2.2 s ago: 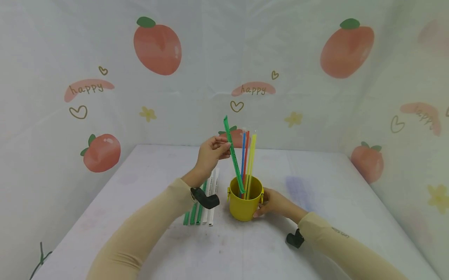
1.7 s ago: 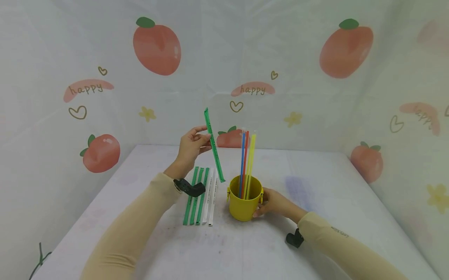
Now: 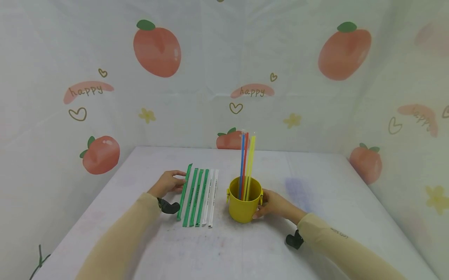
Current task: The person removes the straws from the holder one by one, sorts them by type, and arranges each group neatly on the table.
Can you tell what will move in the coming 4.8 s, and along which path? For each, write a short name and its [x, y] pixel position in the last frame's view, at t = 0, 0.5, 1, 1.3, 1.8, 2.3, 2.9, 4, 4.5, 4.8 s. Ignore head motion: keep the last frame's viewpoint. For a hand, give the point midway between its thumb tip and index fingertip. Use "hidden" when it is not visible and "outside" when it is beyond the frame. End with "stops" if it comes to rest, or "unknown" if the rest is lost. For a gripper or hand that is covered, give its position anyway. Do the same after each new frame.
green wrapped straw: [184, 191] [185, 194] [186, 195] [186, 195] [186, 196] [186, 196] [186, 195] [189, 180] stops
left hand: [183, 179] [183, 182] [184, 183] [184, 183] [184, 184] [184, 184] [184, 184] [212, 162] [230, 161] [235, 161]

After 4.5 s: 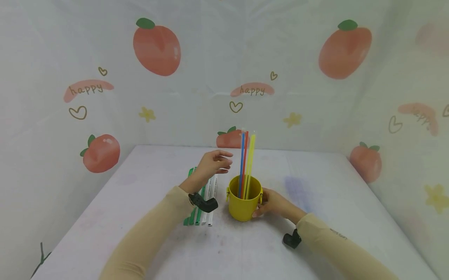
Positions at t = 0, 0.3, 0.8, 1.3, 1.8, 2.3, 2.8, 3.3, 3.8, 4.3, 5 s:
blue straw: [242, 165] [242, 165] [242, 165] [241, 165] [237, 159] [226, 153] [202, 143] [191, 170] [181, 189] [180, 193] [180, 193]
left hand: [230, 160] [234, 160] [240, 166] [241, 169] [236, 162] [221, 142] [189, 129] [184, 156] [179, 175] [180, 180] [180, 182]

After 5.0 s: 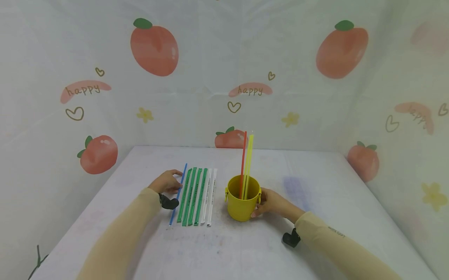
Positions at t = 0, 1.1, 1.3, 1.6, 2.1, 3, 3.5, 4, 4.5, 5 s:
blue straw: [178, 194] [178, 193] [178, 193] [178, 193] [178, 193] [179, 193] [179, 193] [179, 193] [186, 171] [186, 171]
left hand: [178, 182] [178, 182] [178, 182] [178, 181] [178, 182] [178, 181] [178, 181] [179, 181] [181, 171] [203, 160]

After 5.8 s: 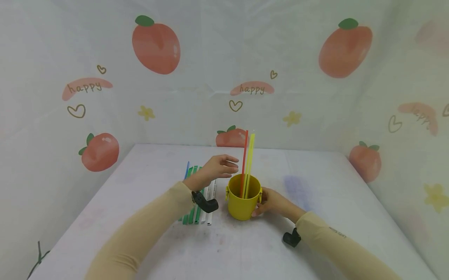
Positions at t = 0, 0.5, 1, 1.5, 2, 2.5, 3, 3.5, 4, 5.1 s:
red straw: [244, 163] [244, 163] [244, 163] [244, 163] [242, 160] [234, 153] [219, 143] [199, 148] [183, 160] [175, 188]
left hand: [236, 166] [241, 167] [242, 167] [243, 169] [241, 165] [232, 150] [214, 135] [195, 139] [179, 149] [174, 179]

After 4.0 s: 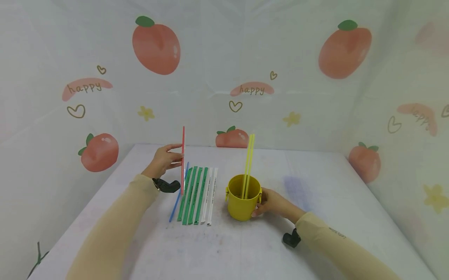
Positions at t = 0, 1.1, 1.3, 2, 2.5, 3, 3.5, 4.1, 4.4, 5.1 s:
red straw: [183, 160] [175, 188] [174, 190] [174, 191] [174, 191] [175, 190] [175, 190] [174, 191] [181, 170] [181, 170]
left hand: [179, 150] [174, 180] [174, 181] [174, 182] [174, 182] [174, 182] [174, 182] [174, 182] [173, 179] [178, 165]

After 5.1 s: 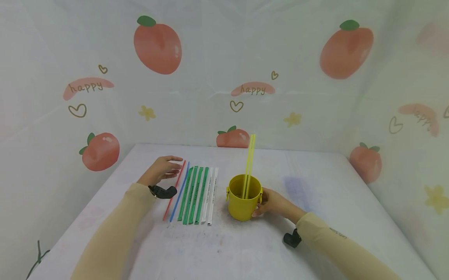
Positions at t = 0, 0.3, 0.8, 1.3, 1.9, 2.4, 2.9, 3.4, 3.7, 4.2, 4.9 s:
yellow straw: [248, 166] [248, 166] [248, 166] [248, 166] [248, 166] [248, 166] [248, 165] [242, 161] [234, 154] [215, 140] [188, 157]
left hand: [178, 164] [187, 159] [213, 155] [231, 154] [243, 161] [246, 164] [246, 167] [240, 160] [231, 146] [208, 128] [185, 146]

